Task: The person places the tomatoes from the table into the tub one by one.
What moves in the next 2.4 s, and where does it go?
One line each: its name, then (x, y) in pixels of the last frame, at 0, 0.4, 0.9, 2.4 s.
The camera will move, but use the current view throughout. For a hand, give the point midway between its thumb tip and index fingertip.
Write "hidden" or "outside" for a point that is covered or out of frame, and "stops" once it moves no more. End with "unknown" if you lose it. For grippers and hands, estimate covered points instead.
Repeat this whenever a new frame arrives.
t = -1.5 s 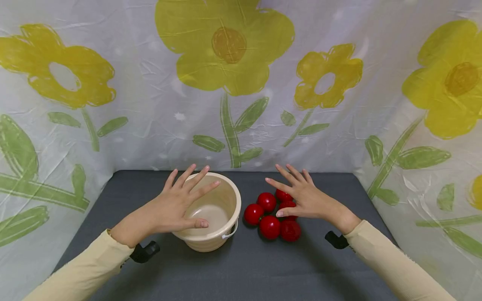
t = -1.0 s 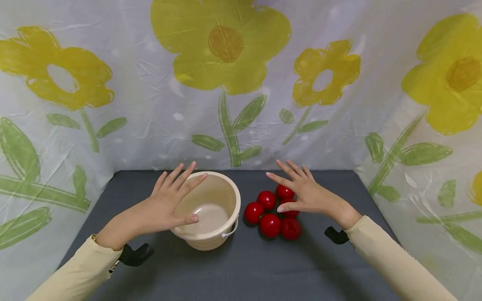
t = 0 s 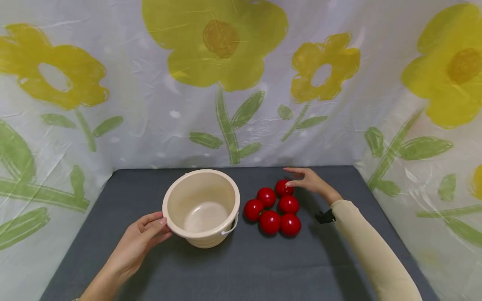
red tomato: (284, 188) (284, 188) (283, 187) (235, 160)
right hand: (280, 176) (279, 183) (279, 182) (231, 154)

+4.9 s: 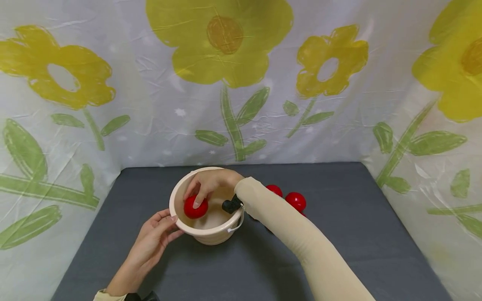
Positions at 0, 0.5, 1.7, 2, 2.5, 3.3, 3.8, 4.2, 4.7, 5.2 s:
red tomato: (196, 207) (196, 209) (213, 206) stops
red tomato: (274, 191) (274, 191) (274, 191) (274, 191) (274, 191) (274, 191) (271, 195) (271, 195) (271, 183) (268, 161)
right hand: (185, 202) (186, 205) (186, 201) (193, 186) (231, 165) (264, 185) (264, 190) (264, 189) (264, 178) (261, 156)

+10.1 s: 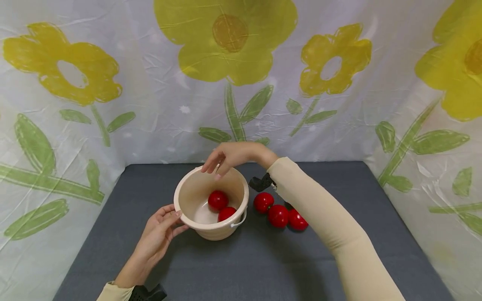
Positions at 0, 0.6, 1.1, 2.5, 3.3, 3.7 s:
red tomato: (264, 202) (264, 202) (264, 202) (263, 196) (260, 167) (249, 161)
right hand: (206, 174) (248, 165) (253, 186) (252, 191) (248, 160) (238, 154)

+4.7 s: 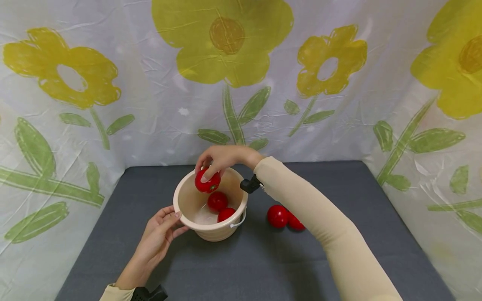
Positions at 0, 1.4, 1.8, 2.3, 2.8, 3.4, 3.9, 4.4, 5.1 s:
red tomato: hidden (201, 198) (201, 200) (206, 220) stops

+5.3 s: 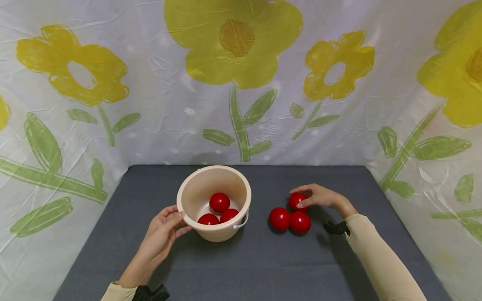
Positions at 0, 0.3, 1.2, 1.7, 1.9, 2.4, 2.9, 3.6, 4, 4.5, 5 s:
red tomato: (298, 202) (298, 203) (300, 185) (294, 175) (291, 171) (281, 166) (262, 160) (230, 161) (217, 167) (207, 182) (207, 190)
right hand: (289, 199) (290, 198) (291, 182) (284, 173) (281, 171) (271, 165) (253, 160) (221, 161) (206, 167) (195, 182) (195, 191)

